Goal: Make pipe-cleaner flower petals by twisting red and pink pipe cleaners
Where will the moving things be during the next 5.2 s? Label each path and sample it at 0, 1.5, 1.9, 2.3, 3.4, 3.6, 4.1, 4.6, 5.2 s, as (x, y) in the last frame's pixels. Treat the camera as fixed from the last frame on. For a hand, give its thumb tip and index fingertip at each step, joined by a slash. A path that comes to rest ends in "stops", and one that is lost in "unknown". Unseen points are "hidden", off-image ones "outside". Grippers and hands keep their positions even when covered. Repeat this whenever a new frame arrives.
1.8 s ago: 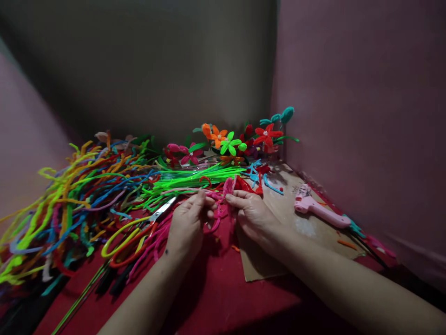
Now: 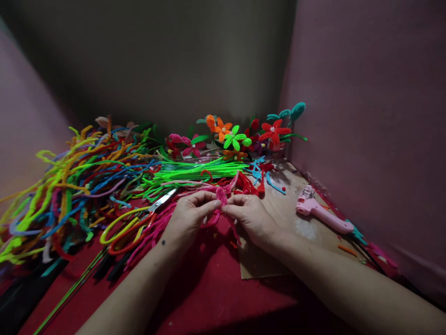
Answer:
pink pipe-cleaner petal: (221, 198) (226, 207) (228, 197) (227, 199) (232, 198) (237, 194) (234, 196) (237, 194) (235, 199)
left hand: (223, 201)/(221, 204) (224, 196)/(223, 204) (219, 198)/(218, 202) (220, 201)/(215, 210) (233, 215)/(229, 222) (234, 213)/(234, 212) (232, 206)/(235, 204) (236, 205)/(237, 211) (223, 213)/(224, 213)
right hand: (222, 208)/(227, 214) (221, 218)/(233, 223) (227, 203)/(235, 210) (230, 201)/(234, 208) (226, 203)/(233, 208) (231, 197)/(234, 200) (231, 195)/(234, 201) (231, 198)/(229, 199) (228, 205)/(234, 209)

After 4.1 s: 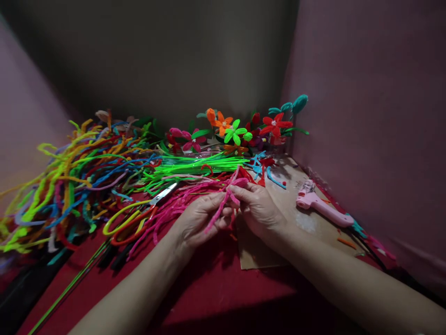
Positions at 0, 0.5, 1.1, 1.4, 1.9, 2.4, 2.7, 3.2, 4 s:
pink pipe-cleaner petal: (234, 189) (237, 187) (235, 192) (232, 194) (234, 191) (234, 191) (236, 189) (232, 190) (221, 196)
left hand: (232, 198)/(235, 197) (236, 197)/(236, 203) (223, 206)/(224, 206) (223, 202)/(222, 208) (229, 205)/(227, 212) (226, 203)/(228, 209) (228, 206)/(226, 212) (234, 206)/(235, 216) (223, 196)/(221, 198)
right hand: (230, 187)/(234, 193) (231, 190)/(229, 192) (228, 198)/(234, 201) (226, 197)/(229, 201) (228, 195)/(237, 202) (227, 196)/(228, 200) (229, 194)/(234, 200) (225, 195)/(228, 202) (219, 207)/(221, 210)

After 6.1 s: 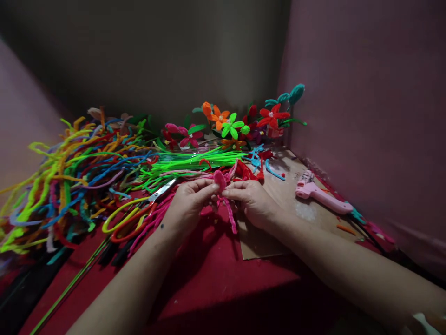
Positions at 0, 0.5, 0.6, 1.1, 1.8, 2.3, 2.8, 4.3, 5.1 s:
pink pipe-cleaner petal: (220, 184) (214, 188) (214, 189) (222, 187) (236, 185) (233, 180) (232, 179) (262, 172) (262, 172)
long pink pipe cleaner: hidden hidden hidden hidden hidden hidden hidden (185, 189) (182, 165)
left hand: (222, 188)/(224, 188) (223, 188)/(219, 195) (224, 189)/(219, 197) (224, 187)/(224, 192) (234, 200)/(227, 210) (223, 191)/(219, 200) (222, 187)/(218, 190) (182, 202)/(183, 205) (180, 185)/(178, 187)
right hand: (223, 195)/(227, 200) (219, 197)/(224, 206) (219, 198)/(225, 208) (222, 191)/(226, 199) (231, 180)/(239, 189) (232, 177)/(229, 179) (208, 239)/(219, 245) (209, 255)/(221, 257) (210, 216)/(205, 212)

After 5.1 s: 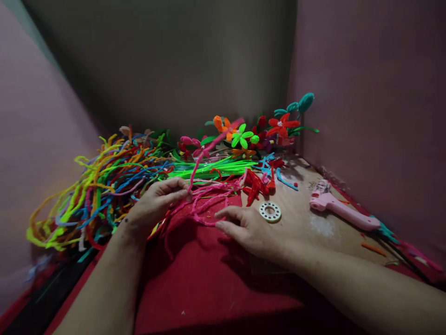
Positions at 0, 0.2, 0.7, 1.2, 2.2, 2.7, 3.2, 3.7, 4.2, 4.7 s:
long pink pipe cleaner: (193, 174) (214, 197) (228, 183) (226, 185) (205, 190) (213, 198) (228, 236) (222, 217) (208, 210) (208, 206)
left hand: (191, 193)/(190, 195) (208, 205)/(208, 209) (201, 194)/(205, 187) (207, 185)/(215, 180) (152, 173)/(156, 176) (172, 173)/(181, 169) (216, 184)/(227, 183) (225, 190)/(232, 192) (183, 171)/(187, 181) (183, 176)/(185, 182)
right hand: (218, 224)/(215, 221) (227, 197)/(223, 187) (260, 164)/(257, 167) (248, 174)/(246, 177) (251, 170)/(250, 178) (251, 170)/(244, 169) (234, 189)/(232, 197) (224, 201)/(224, 206) (219, 221)/(222, 237) (220, 202)/(220, 212)

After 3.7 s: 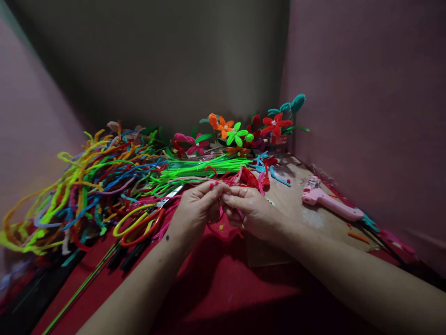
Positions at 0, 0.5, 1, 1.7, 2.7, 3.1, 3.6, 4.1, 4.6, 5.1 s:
long pink pipe cleaner: (220, 212) (205, 207) (205, 202) (200, 210) (202, 183) (202, 182) (206, 185) (206, 185) (208, 182) (205, 185)
left hand: (222, 185)/(229, 188) (179, 167)/(184, 177) (179, 173)/(181, 179) (175, 167)/(183, 177) (217, 189)/(220, 191) (219, 189)/(219, 193) (219, 193)/(216, 202) (219, 193)/(218, 199) (223, 196)/(221, 202) (216, 194)/(214, 203)
right hand: (222, 197)/(221, 202) (216, 217)/(219, 232) (217, 198)/(217, 208) (206, 215)/(210, 230) (218, 203)/(217, 202) (218, 202)/(217, 206) (218, 202)/(218, 209) (217, 206)/(215, 209) (216, 214)/(216, 217) (219, 203)/(217, 210)

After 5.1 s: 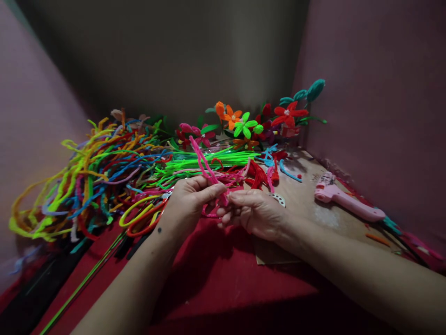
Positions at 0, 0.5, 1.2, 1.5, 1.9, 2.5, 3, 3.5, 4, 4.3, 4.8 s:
long pink pipe cleaner: (213, 177) (214, 177) (215, 177) (221, 187) (222, 188) (226, 193) (229, 189) (230, 194) (225, 207) (222, 206) (222, 215)
left hand: (225, 187)/(222, 196) (226, 183)/(221, 193) (226, 185)/(218, 196) (230, 187)/(224, 190) (229, 186)/(224, 189) (228, 186)/(224, 198) (228, 192)/(231, 189) (226, 203)/(231, 209) (229, 205)/(225, 215) (229, 206)/(222, 221) (225, 205)/(231, 206)
right hand: (228, 197)/(225, 204) (224, 202)/(229, 212) (226, 204)/(226, 213) (224, 206)/(230, 213) (226, 204)/(229, 212) (229, 200)/(230, 204) (232, 201)/(234, 204) (233, 208)/(235, 212) (233, 209)/(235, 218) (236, 213)/(231, 220) (230, 209)/(229, 217)

